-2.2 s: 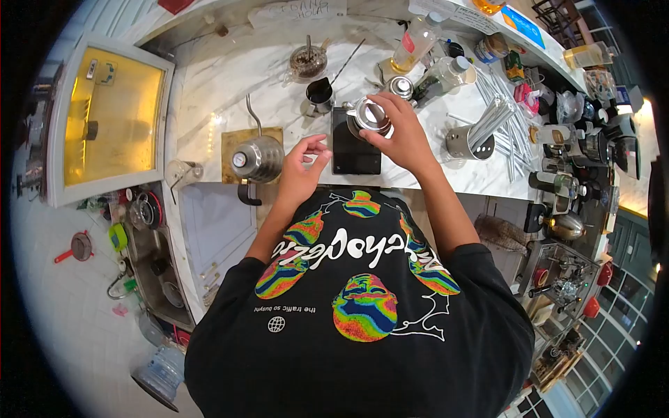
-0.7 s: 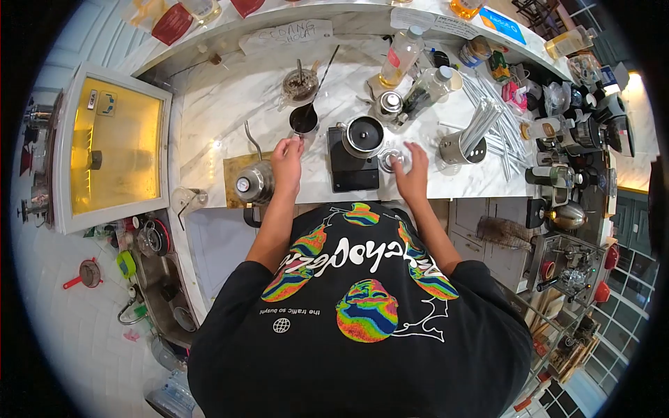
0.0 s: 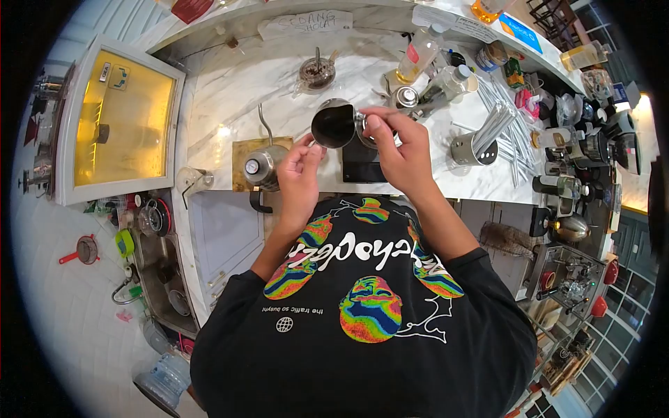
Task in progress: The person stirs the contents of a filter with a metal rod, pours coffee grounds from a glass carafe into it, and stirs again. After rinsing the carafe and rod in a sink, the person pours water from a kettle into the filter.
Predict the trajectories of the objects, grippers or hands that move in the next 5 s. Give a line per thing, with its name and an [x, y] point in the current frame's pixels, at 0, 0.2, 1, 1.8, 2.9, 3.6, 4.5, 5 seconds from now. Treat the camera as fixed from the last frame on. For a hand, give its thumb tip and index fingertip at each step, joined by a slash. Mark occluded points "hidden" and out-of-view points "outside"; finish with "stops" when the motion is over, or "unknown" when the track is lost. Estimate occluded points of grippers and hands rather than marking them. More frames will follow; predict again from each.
small steel pitcher: [333, 124] [331, 124] [322, 122] [320, 114] stops
long thin metal stirring rod: [385, 116] [404, 133] [442, 150] [433, 153] [432, 147] [436, 146] [427, 152] [439, 142]
left hand: [315, 143]/[320, 148] [312, 143]/[320, 147] [312, 130]/[315, 138] [349, 114]/[347, 102] [355, 114]/[358, 106] [355, 116]/[356, 110] [357, 126]/[351, 122] [358, 129]/[353, 127]
right hand: [366, 121]/[363, 109] [373, 129]/[366, 125] [445, 150]/[431, 139] [424, 150]/[419, 142] [423, 147]/[416, 140] [427, 143]/[422, 137] [418, 149]/[414, 142] [431, 140]/[427, 135]

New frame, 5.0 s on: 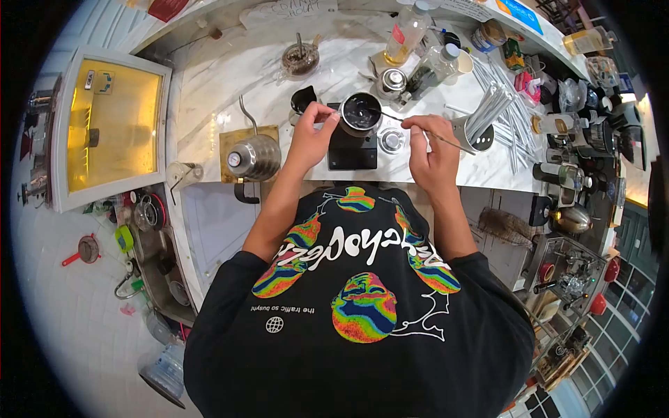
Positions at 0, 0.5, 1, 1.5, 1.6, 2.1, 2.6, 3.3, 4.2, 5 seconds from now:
long thin metal stirring rod: [421, 129] [424, 129] [426, 127] [426, 120] [426, 122] [420, 119] [423, 120] [425, 118] [324, 59] [315, 58]
metal spoon: [299, 45] [299, 45] [299, 45] [299, 45] [299, 45] [299, 45] [299, 45] [299, 45] [299, 45] [291, 57]
left hand: [338, 116]/[334, 114] [334, 114]/[331, 113] [333, 113]/[330, 111] [334, 112]/[331, 109] [334, 113]/[332, 109] [334, 113]/[332, 110] [334, 115]/[331, 112] [333, 116]/[331, 111] [279, 85]/[271, 82] [302, 75]/[294, 87]
right hand: [412, 126]/[407, 121] [406, 127]/[402, 119] [412, 120]/[405, 116] [408, 120]/[404, 114] [410, 120]/[403, 115] [407, 118]/[398, 115] [409, 117]/[401, 113] [412, 116]/[408, 113] [319, 63]/[318, 68] [324, 64]/[326, 62]

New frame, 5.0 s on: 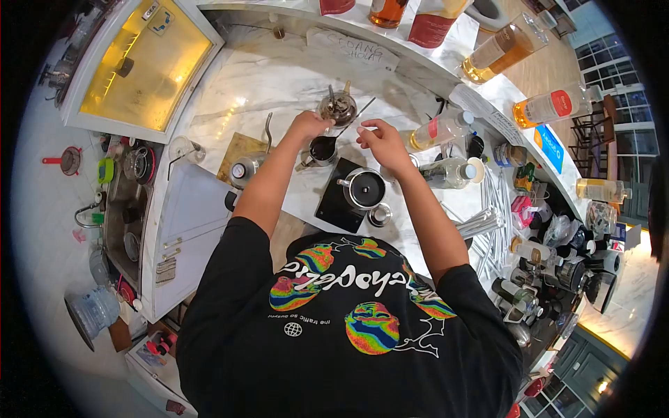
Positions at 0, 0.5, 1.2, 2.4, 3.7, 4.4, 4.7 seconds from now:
round glass carafe of coffee grounds: [338, 108] [332, 105] [351, 160] [318, 158] [254, 153] [274, 139] [279, 139]
metal spoon: [332, 97] [343, 94] [382, 163] [361, 210] [287, 198] [279, 183] [293, 172]
left hand: [334, 119]/[321, 125] [320, 108]/[320, 116] [321, 175]/[321, 185] [284, 189]/[271, 200] [248, 183]/[235, 191] [264, 169]/[249, 176] [265, 166]/[251, 174]
right hand: [357, 127]/[361, 123] [401, 122]/[396, 119] [371, 168]/[377, 147] [345, 220]/[344, 218] [270, 207]/[258, 199] [280, 198]/[269, 183] [293, 197]/[279, 179]

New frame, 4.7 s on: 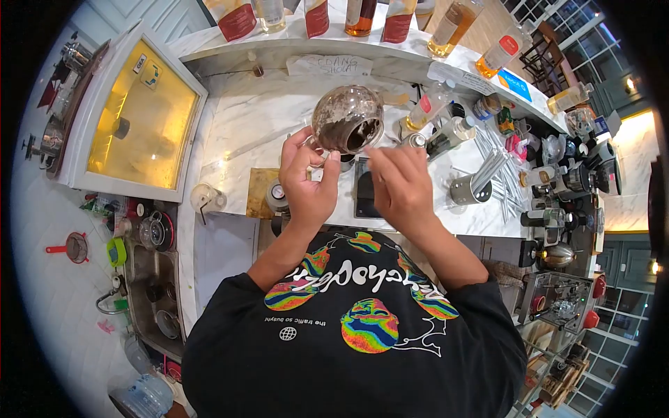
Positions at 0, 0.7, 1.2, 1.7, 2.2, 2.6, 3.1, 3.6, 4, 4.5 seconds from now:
round glass carafe of coffee grounds: [348, 119] [350, 122] [357, 134] [353, 134] [358, 137] [354, 138] [363, 137] [366, 139] [366, 142] [382, 141]
metal spoon: [366, 144] [367, 147] [378, 149] [377, 144] [364, 161] [372, 149] [373, 162] [381, 157] [378, 165] [401, 157]
left hand: [334, 152]/[321, 164] [337, 153]/[324, 164] [344, 161]/[332, 170] [341, 162]/[329, 172] [347, 164]/[337, 170] [343, 163]/[332, 171] [347, 158]/[335, 164] [350, 161]/[338, 167] [351, 166]/[338, 173] [368, 168]/[355, 175]
right hand: [373, 163]/[366, 145] [369, 166]/[369, 151] [382, 160]/[384, 146] [384, 160]/[382, 144] [371, 176]/[367, 157] [386, 168]/[377, 148] [394, 184]/[377, 165] [396, 176]/[385, 155] [390, 188]/[380, 169] [411, 176]/[407, 159]

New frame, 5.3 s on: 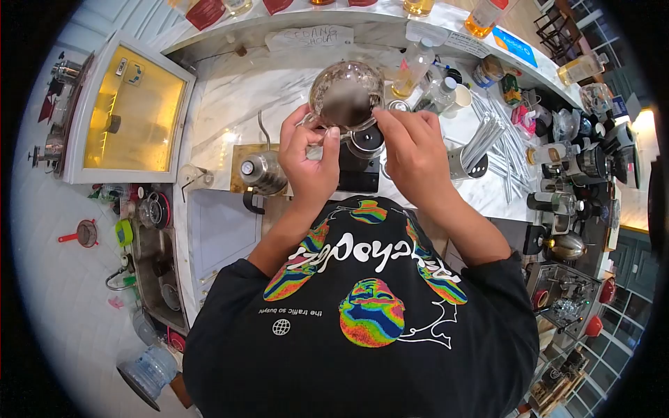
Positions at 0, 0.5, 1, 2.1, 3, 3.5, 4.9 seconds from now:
round glass carafe of coffee grounds: [347, 95] [358, 83] [352, 89] [354, 99] [357, 104] [364, 98] [345, 104]
metal spoon: [373, 109] [376, 103] [377, 103] [384, 135] [384, 141] [399, 119] [386, 131]
left hand: [333, 127]/[322, 139] [345, 113]/[334, 122] [341, 119]/[328, 128] [323, 132]/[317, 133] [321, 133]/[315, 130] [338, 120]/[329, 126] [321, 126]/[320, 131]
right hand: [389, 137]/[378, 110] [392, 130]/[380, 104] [392, 125]/[383, 102] [391, 152]/[388, 138] [395, 153]/[393, 143] [407, 115]/[397, 112] [404, 147]/[405, 138]

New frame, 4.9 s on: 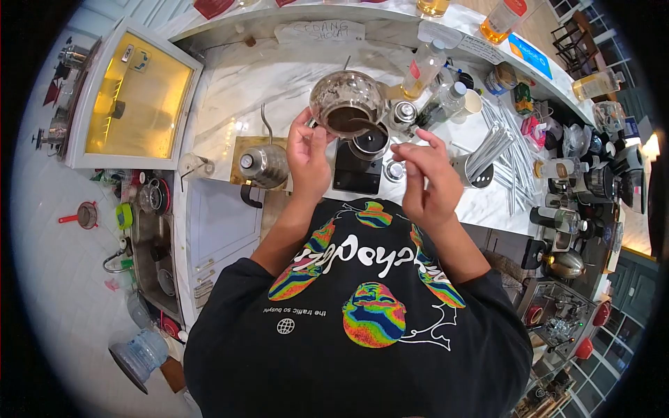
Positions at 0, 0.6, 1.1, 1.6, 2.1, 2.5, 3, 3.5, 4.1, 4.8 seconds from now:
round glass carafe of coffee grounds: [347, 103] [346, 103] [351, 101] [352, 105] [360, 103] [342, 100] [334, 103] [345, 116] [346, 119] [365, 119]
metal spoon: [385, 136] [368, 146] [369, 144] [372, 145] [394, 125] [409, 132] [399, 139] [376, 154] [366, 158] [391, 143]
left hand: [320, 125]/[319, 130] [316, 133]/[308, 134] [319, 130]/[312, 131] [321, 135]/[313, 136] [340, 129]/[334, 135] [323, 124]/[321, 133] [315, 127]/[313, 136] [317, 146]/[318, 155] [317, 151]/[312, 158] [344, 142]/[335, 150]
right hand: [403, 154]/[405, 145] [378, 158]/[377, 148] [379, 158]/[376, 143] [382, 155]/[379, 141] [408, 123]/[395, 119] [428, 133]/[418, 127] [407, 148]/[403, 138] [383, 165]/[380, 156] [375, 173]/[372, 162] [402, 138]/[387, 134]

